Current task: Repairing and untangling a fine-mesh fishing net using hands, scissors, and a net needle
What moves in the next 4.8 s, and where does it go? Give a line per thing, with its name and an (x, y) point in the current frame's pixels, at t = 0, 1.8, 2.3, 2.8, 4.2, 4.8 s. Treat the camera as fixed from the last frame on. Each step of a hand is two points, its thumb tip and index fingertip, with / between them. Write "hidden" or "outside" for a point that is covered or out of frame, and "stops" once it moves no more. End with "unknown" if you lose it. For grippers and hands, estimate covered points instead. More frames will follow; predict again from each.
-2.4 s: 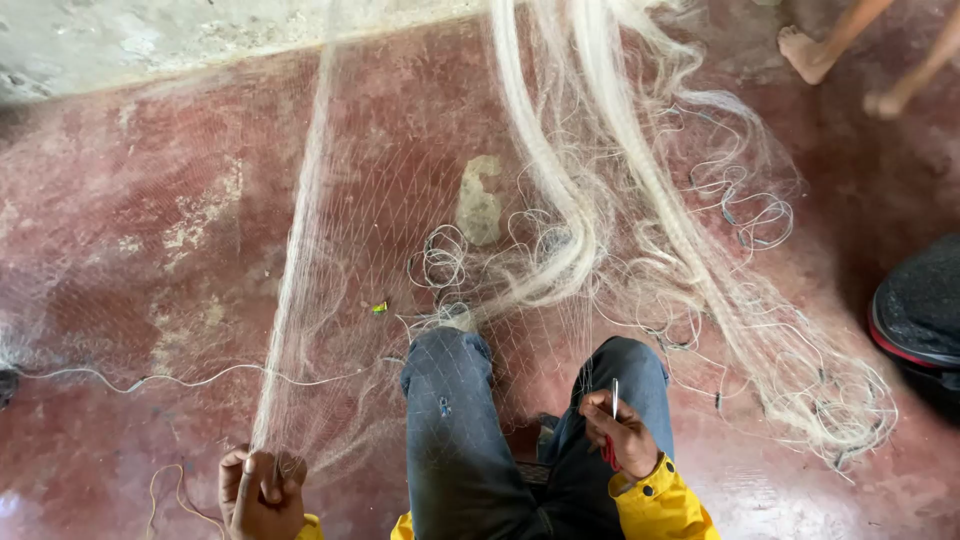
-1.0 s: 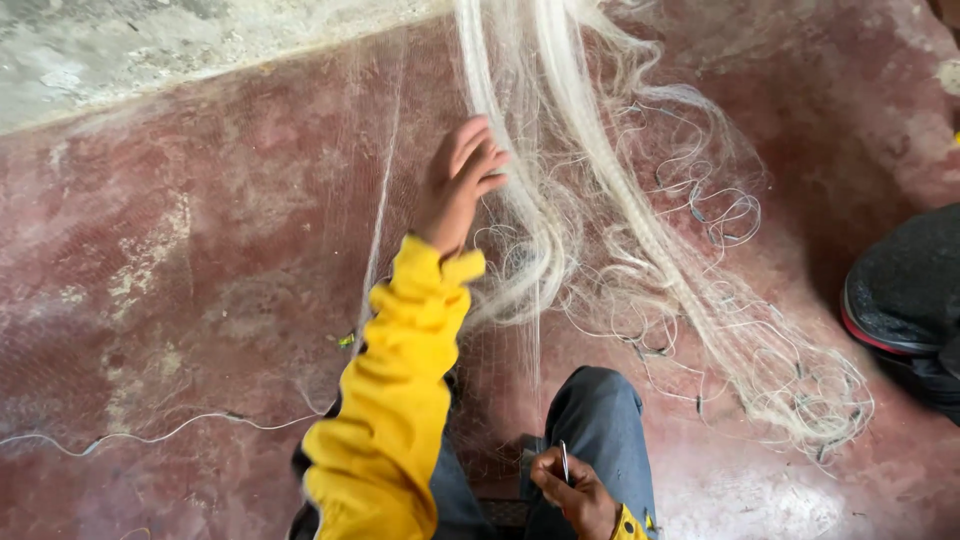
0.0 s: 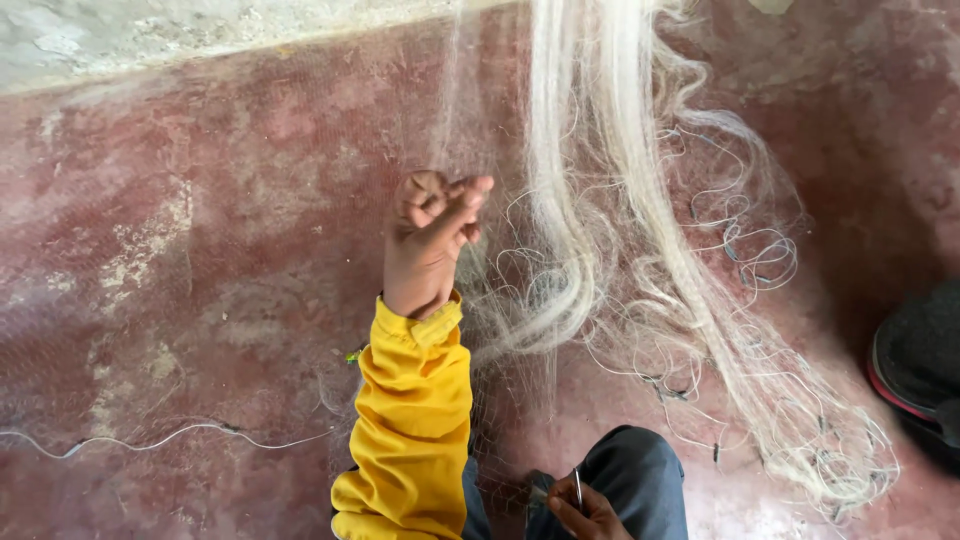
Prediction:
white fine-mesh fishing net: (562, 218) (576, 218) (581, 216) (588, 201) (643, 171) (647, 173)
small red-handled scissors: (579, 494) hidden hidden (727, 510) (551, 254) (552, 243)
left hand: (466, 202)/(448, 200) (471, 218)/(459, 218) (479, 216)/(466, 215) (469, 230)/(450, 224) (487, 223)/(473, 235) (499, 223)/(490, 233)

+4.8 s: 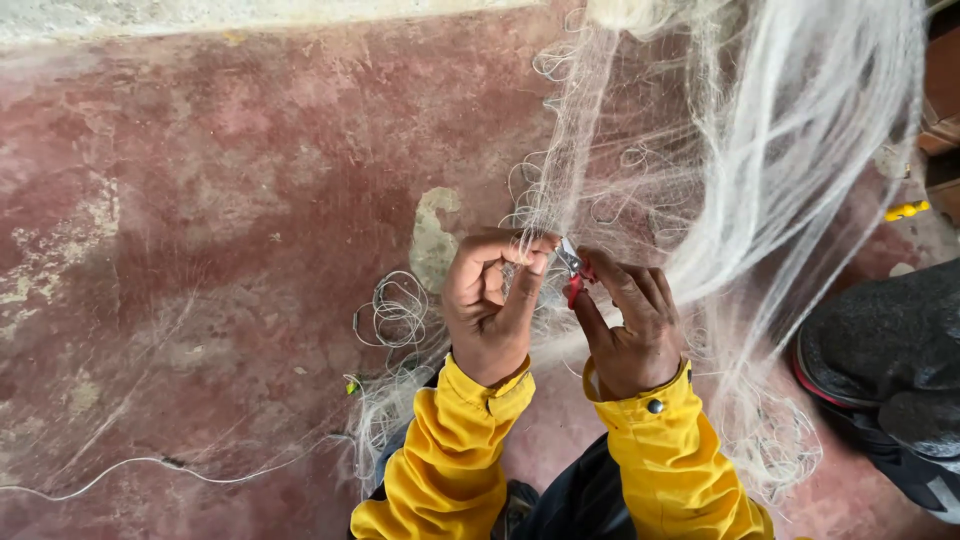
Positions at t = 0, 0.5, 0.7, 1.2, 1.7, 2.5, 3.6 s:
white fine-mesh fishing net: (713, 218) (675, 210) (661, 205) (683, 211) (707, 226) (696, 204) (702, 208)
small red-handled scissors: (576, 272) (577, 269) (579, 287) (584, 320) (570, 274) (576, 265) (587, 258)
blue net needle: hidden hidden (627, 325) (622, 357) hidden hidden hidden
left hand: (541, 256)/(530, 265) (538, 258)/(529, 267) (531, 248)/(513, 252) (529, 243)/(497, 252) (524, 245)/(497, 259) (531, 248)/(512, 263) (537, 246)/(525, 257)
right hand: (573, 286)/(579, 248) (577, 284)/(581, 252) (559, 308)/(574, 267) (564, 385)/(562, 317) (555, 297)/(575, 259) (567, 283)/(579, 250) (592, 273)/(595, 231)

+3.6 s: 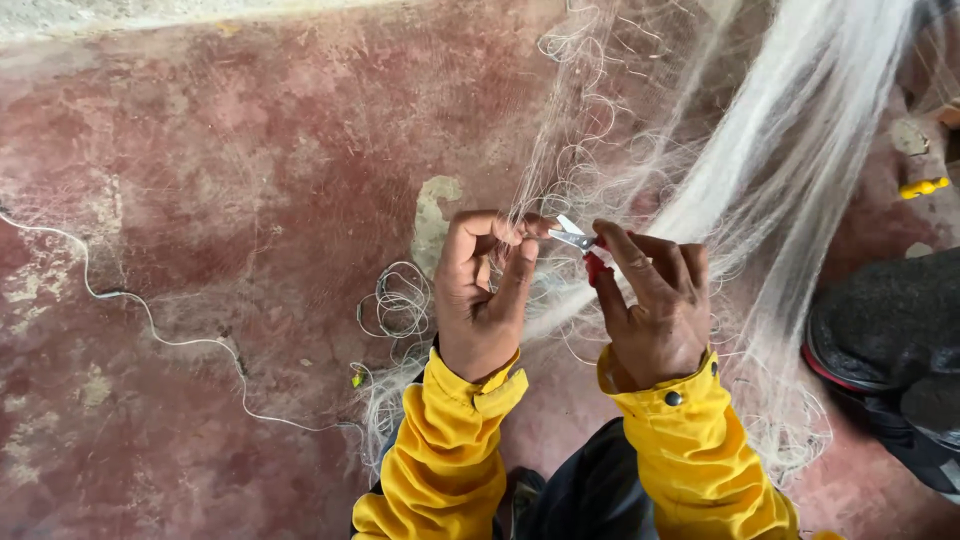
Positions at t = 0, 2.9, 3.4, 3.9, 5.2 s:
white fine-mesh fishing net: (705, 195) (781, 244) (782, 244) (773, 234) (748, 139)
left hand: (536, 237)/(523, 248) (500, 222)/(481, 213) (509, 225)/(489, 211) (522, 239)/(499, 222) (530, 242)/(507, 222)

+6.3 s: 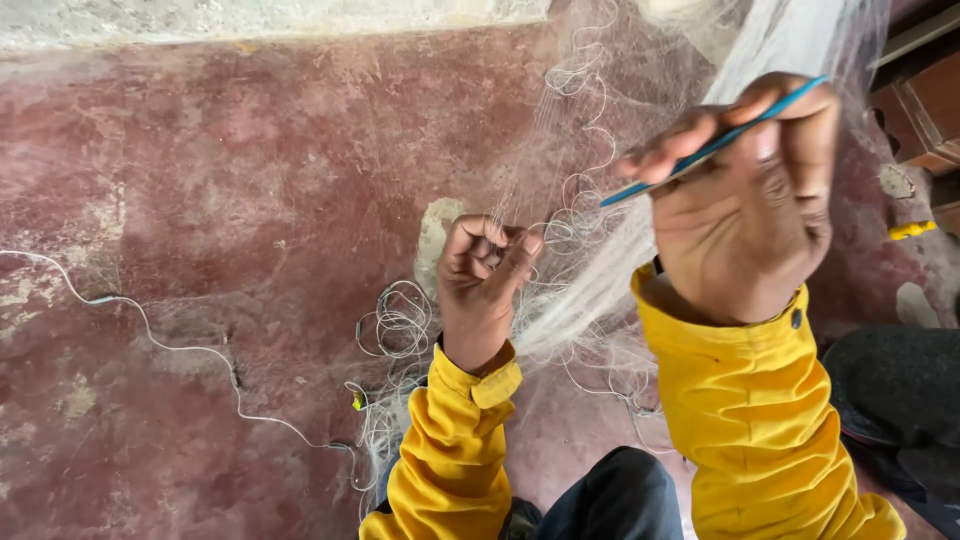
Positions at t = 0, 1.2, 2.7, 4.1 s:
white fine-mesh fishing net: (622, 247) (714, 171) (651, 160) (665, 175)
blue net needle: (714, 143) (647, 244) (636, 253) (603, 273)
left hand: (531, 246)/(502, 247) (507, 239)/(494, 238) (515, 245)/(493, 237) (510, 236)/(479, 239)
right hand: (757, 127)/(757, 116) (619, 244)/(599, 223) (569, 265)/(576, 258) (549, 250)/(531, 237)

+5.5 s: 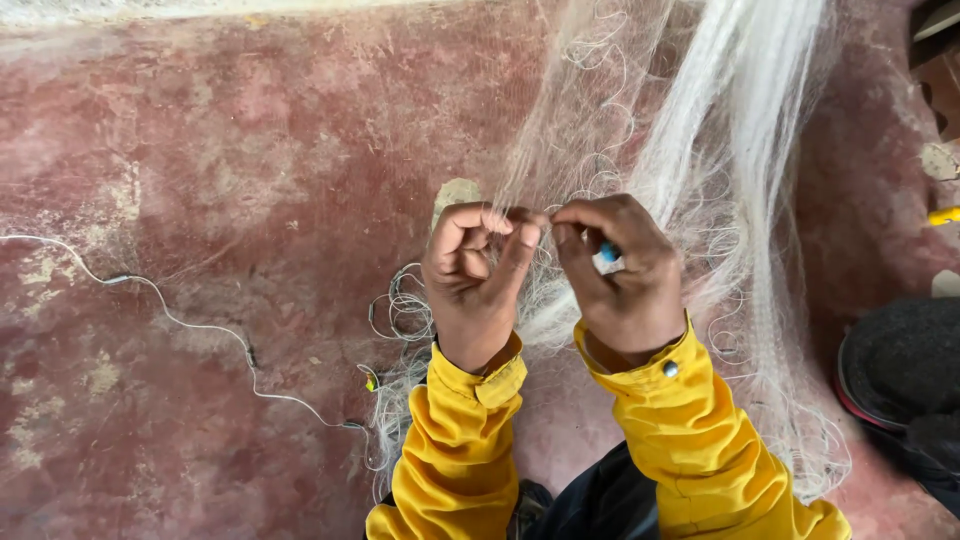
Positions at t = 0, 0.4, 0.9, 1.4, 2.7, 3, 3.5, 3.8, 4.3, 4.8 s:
white fine-mesh fishing net: (667, 158) (661, 152) (669, 155) (692, 186) (698, 216) (689, 203) (657, 192) (648, 192) (698, 197) (708, 198)
blue net needle: (607, 253) (634, 222) (618, 245) (620, 240) (609, 341) (556, 441) (561, 481) (571, 417) (629, 368) (551, 222)
left hand: (542, 224)/(511, 232) (524, 218)/(503, 226) (523, 226)/(498, 227) (523, 229)/(498, 227) (517, 231)/(489, 223) (510, 229)/(483, 221) (516, 238)/(483, 219) (489, 224)/(485, 219) (488, 221)/(497, 216) (495, 216)/(506, 228)
right hand: (564, 228)/(549, 219) (575, 225)/(564, 225) (564, 210)/(559, 211) (562, 212)/(553, 215) (554, 345)/(545, 343) (523, 435)/(520, 437) (509, 476)/(527, 467) (575, 433)/(553, 411) (626, 359)/(611, 360) (582, 234)/(550, 210)

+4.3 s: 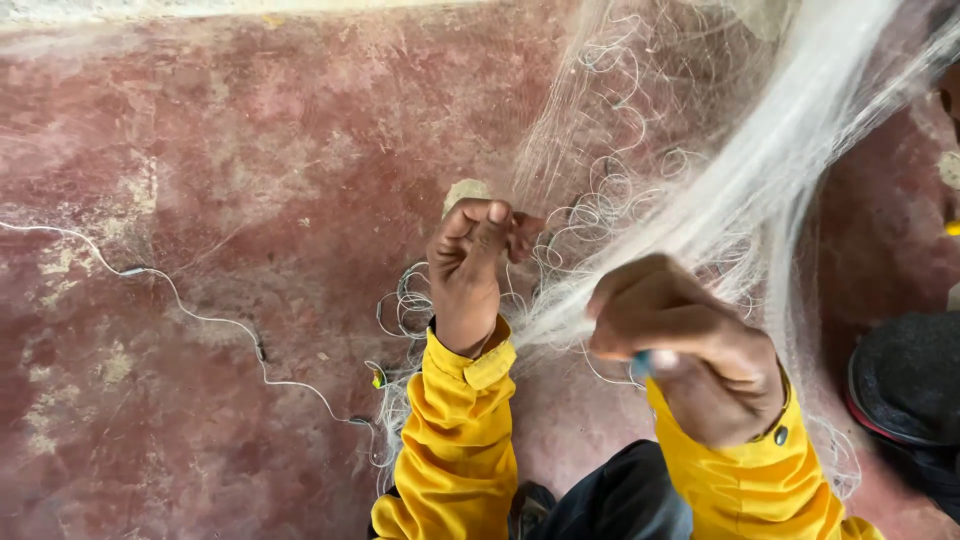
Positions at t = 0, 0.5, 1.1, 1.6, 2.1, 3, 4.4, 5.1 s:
white fine-mesh fishing net: (713, 195) (723, 195) (737, 196) (711, 200) (709, 201) (716, 185) (646, 201) (653, 203)
blue net needle: (642, 363) (563, 219) (590, 211) (848, 322) (749, 445) (566, 238) (744, 434) (846, 379)
left hand: (500, 217)/(510, 213) (508, 212)/(519, 225) (522, 204)/(531, 228) (509, 213)/(508, 211) (501, 221)/(493, 214) (522, 242)/(510, 227) (537, 234)/(503, 219) (538, 236)/(522, 188)
right hand: (640, 354)/(625, 355) (594, 231)/(563, 207) (602, 216)/(583, 198) (901, 353)/(950, 305) (772, 464)/(763, 440) (565, 239)/(559, 226) (789, 517)/(819, 479) (908, 444)/(874, 415)

